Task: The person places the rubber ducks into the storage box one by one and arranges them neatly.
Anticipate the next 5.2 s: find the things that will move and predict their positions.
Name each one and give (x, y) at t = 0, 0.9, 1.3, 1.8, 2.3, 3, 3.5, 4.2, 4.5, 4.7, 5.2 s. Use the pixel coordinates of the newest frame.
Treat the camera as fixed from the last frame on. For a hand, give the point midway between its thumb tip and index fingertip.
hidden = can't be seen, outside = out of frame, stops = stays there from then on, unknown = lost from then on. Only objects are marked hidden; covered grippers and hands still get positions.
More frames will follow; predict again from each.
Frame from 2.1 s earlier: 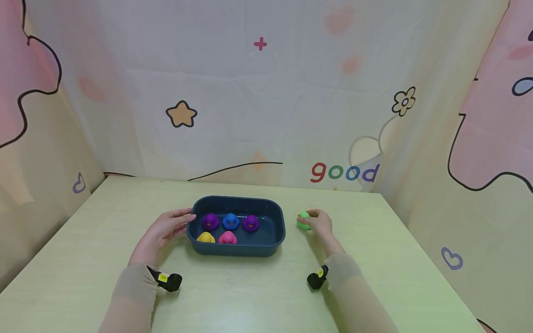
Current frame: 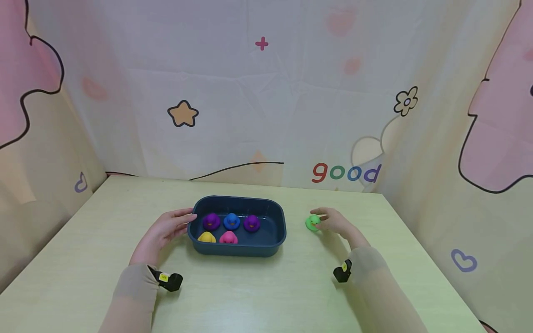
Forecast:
green rubber duck: (313, 223) (313, 223) (313, 223) (313, 222) (314, 221) (320, 215) (318, 215) (293, 205) (276, 205) (267, 209) (255, 224)
right hand: (313, 216) (316, 210) (314, 218) (313, 218) (314, 214) (320, 209) (317, 209) (294, 201) (278, 201) (270, 205) (256, 221)

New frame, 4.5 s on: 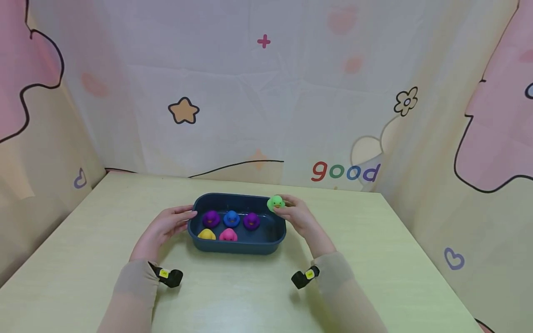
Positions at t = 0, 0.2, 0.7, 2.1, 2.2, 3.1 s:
green rubber duck: (276, 203) (267, 207) (255, 222) (250, 234) stops
right hand: (278, 200) (270, 203) (256, 219) (255, 230) (256, 230) (281, 208)

